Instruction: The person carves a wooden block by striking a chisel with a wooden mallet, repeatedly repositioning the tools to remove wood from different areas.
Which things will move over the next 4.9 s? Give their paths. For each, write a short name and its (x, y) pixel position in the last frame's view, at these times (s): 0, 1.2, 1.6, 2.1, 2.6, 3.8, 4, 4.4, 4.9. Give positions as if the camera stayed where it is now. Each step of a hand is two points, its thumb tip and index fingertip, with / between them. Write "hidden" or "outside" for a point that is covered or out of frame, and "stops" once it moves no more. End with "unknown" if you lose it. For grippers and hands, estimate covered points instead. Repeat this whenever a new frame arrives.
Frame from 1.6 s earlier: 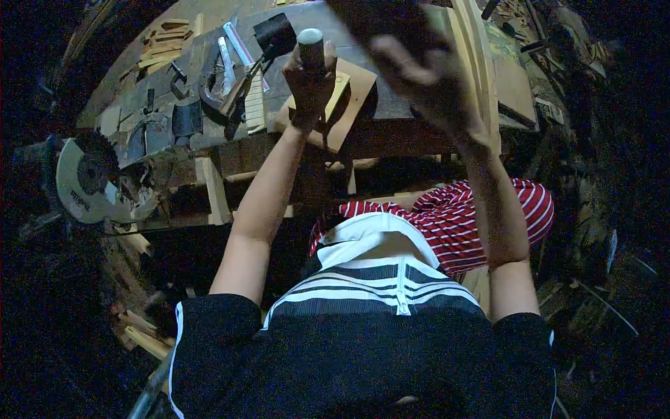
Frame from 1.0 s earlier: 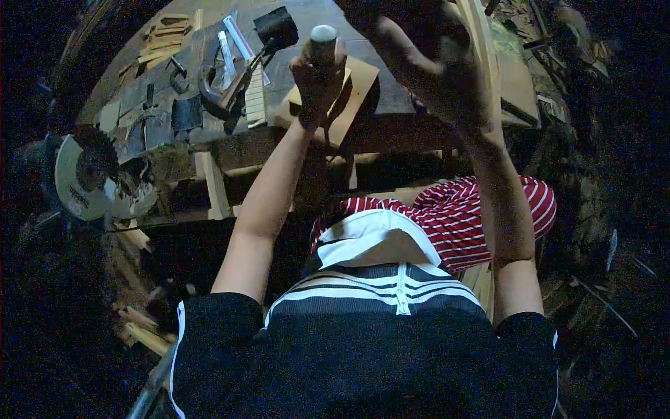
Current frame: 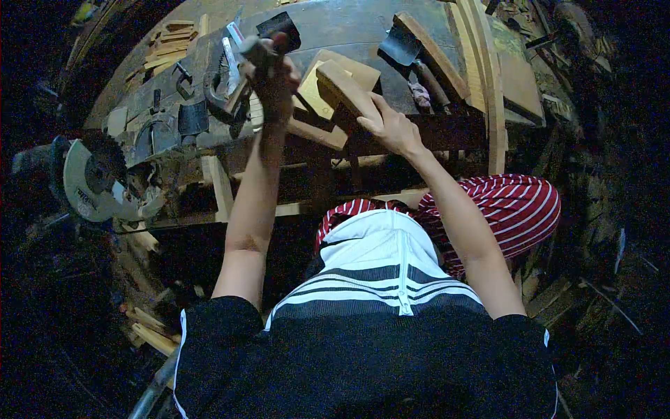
wooden-handled chisel: (272, 69) (307, 74) (345, 85) (339, 89) (271, 68) (260, 91) stops
wooden block mallet: (350, 91) (356, 91) (355, 41) (421, 9) (343, 83) (347, 88) stops
left hand: (274, 50)/(278, 44) (329, 62)/(321, 55) (374, 78)/(363, 63) (367, 72)/(354, 67) (269, 51)/(274, 55) (245, 61)/(246, 72) (246, 62)/(249, 73) (246, 60)/(249, 72) (254, 57)/(255, 68)
right hand: (360, 120)/(372, 96) (360, 114)/(373, 91) (402, 93)/(401, 69) (409, 103)/(419, 62) (359, 109)/(372, 83) (358, 118)/(371, 94) stops

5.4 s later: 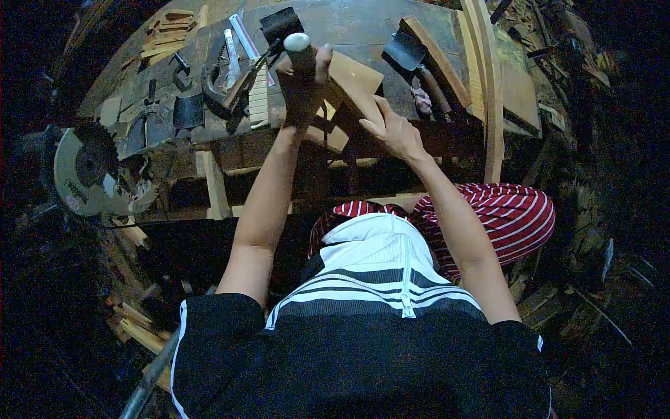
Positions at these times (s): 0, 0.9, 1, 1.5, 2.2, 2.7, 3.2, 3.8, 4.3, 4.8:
wooden-handled chisel: (304, 67) (302, 74) (302, 73) (276, 85) (247, 102) (284, 61) (305, 55) (315, 49) (317, 56) (319, 57)
wooden block mallet: (355, 89) (370, 29) (388, 25) (268, 58) (356, 90) (356, 88) (355, 87) (357, 90) (352, 19) (335, 22)
left hand: (329, 47)/(324, 59) (323, 57)/(315, 66) (322, 60)/(313, 63) (297, 76)/(301, 65) (213, 81)/(229, 87) (260, 34)/(279, 39) (297, 28)/(308, 34) (339, 32)/(321, 34) (335, 46)/(319, 35) (343, 52)/(329, 43)
right hand: (362, 122)/(376, 99) (369, 62)/(372, 43) (368, 60)/(366, 26) (330, 98)/(327, 50) (366, 123)/(381, 99) unknown

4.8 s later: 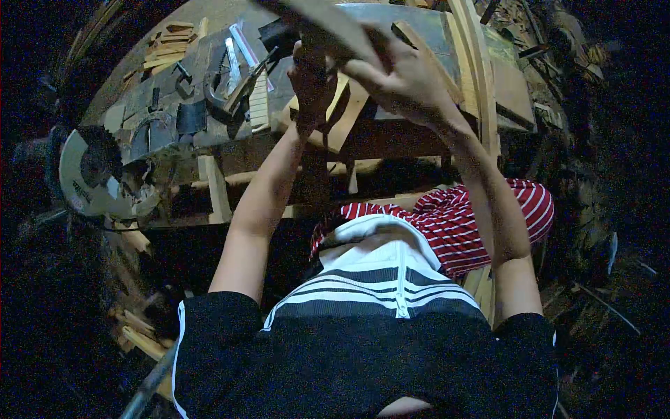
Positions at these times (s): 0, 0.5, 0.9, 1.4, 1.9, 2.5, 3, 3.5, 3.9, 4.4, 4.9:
wooden-handled chisel: (314, 61) (274, 81) (261, 91) (272, 71) (285, 73) (283, 72) (280, 71) (354, 89) (353, 97) (349, 94) (275, 72)
wooden block mallet: (327, 25) (349, 101) (347, 100) (348, 100) (348, 100) (349, 99) (349, 99) (462, 26) (502, 32) (389, 57) (343, 97)
left hand: (337, 55)/(323, 47) (276, 55)/(266, 56) (247, 62)/(260, 81) (254, 43)/(266, 44) (295, 48)/(289, 58) (288, 46)/(283, 56) (291, 51)/(284, 51) (371, 74)/(359, 62) (385, 82)/(377, 75) (384, 84)/(374, 74) (291, 53)/(287, 57)
right hand: (349, 71)/(359, 32) (359, 128)/(372, 107) (357, 131)/(371, 109) (359, 128)/(370, 113) (359, 128)/(371, 113) (359, 129)/(371, 114) (359, 129)/(371, 114) (416, 72)/(422, 61) (443, 106)/(448, 78) (411, 112)/(423, 76) (357, 125)/(375, 114)

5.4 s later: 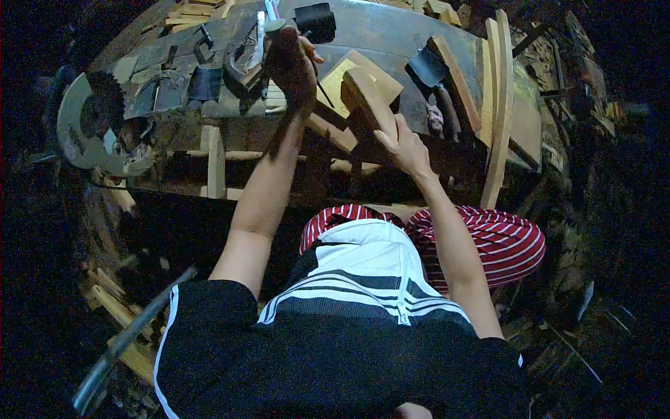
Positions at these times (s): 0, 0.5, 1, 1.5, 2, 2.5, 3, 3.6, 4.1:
wooden-handled chisel: (297, 61) (306, 69) (302, 78) (302, 78) (312, 85) hidden hidden (299, 92) (269, 105)
wooden block mallet: (371, 103) (371, 103) (371, 102) (372, 103) (388, 64) (298, 25) (310, 74) (372, 92) (372, 91)
left hand: (287, 31)/(297, 39) (281, 42)/(305, 51) (278, 54)/(302, 58) (285, 55)/(305, 62) (329, 72)/(310, 71) (337, 66)/(316, 59) (322, 71)/(308, 66) (299, 78)/(297, 75) (228, 92)/(242, 101)
right hand: (376, 133)/(395, 121) (376, 132)/(394, 121) (376, 134)/(395, 121) (376, 134)/(394, 123) (388, 104)/(399, 91) (367, 127)/(377, 60) (352, 114)/(366, 66) (375, 124)/(394, 117) (375, 123)/(394, 115)

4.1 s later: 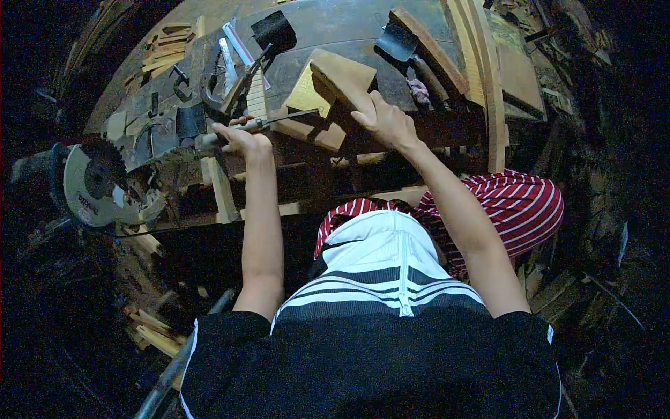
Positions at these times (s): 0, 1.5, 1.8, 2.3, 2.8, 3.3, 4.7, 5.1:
wooden-handled chisel: (251, 126) (261, 93) (269, 86) (284, 79) (290, 92) (258, 100) (366, 102) (365, 102)
wooden block mallet: (342, 84) (343, 84) (344, 85) (351, 26) (224, 35) (344, 80) stops
left hand: (209, 126)/(226, 129) (240, 65)/(235, 60) (236, 78)/(242, 62) (291, 58)/(262, 57) (292, 70)/(269, 59) (236, 73)/(225, 74) (405, 97)/(394, 89) (405, 98)/(392, 89)
right hand: (354, 114)/(373, 100) (355, 116)/(374, 100) (354, 116)/(373, 101) (346, 60)/(338, 42) (288, 96)/(292, 33) (353, 107)/(373, 89) (372, 125)/(379, 107) (371, 125)/(376, 111)

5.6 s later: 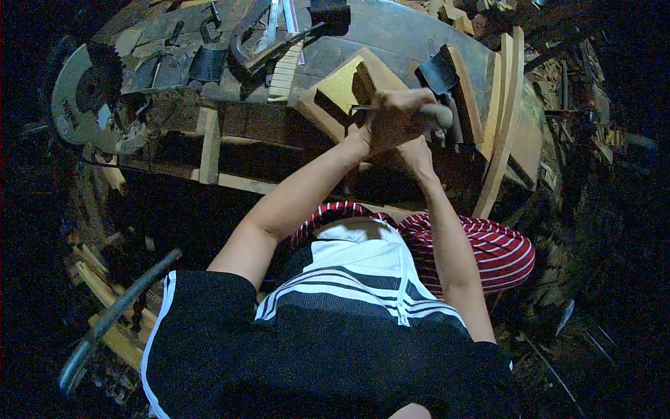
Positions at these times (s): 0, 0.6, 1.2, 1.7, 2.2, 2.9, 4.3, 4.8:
wooden-handled chisel: (403, 112) (383, 82) (396, 87) (360, 67) (344, 57) (406, 100) (363, 43) (341, 49)
wooden block mallet: (382, 82) (421, 57) (519, 72) (398, 97) (391, 89) (382, 81) (387, 104) (384, 101)
left hand: (438, 121)/(434, 103) (421, 78)/(409, 65) (421, 86)/(412, 71) (377, 69)/(370, 55) (367, 52)/(354, 51) (441, 101)/(436, 89) (383, 28)/(378, 26) (352, 26)/(357, 35)
right hand: (391, 139)/(403, 138) (432, 113)/(447, 79) (455, 129)/(471, 101) (394, 126)/(410, 122) unknown

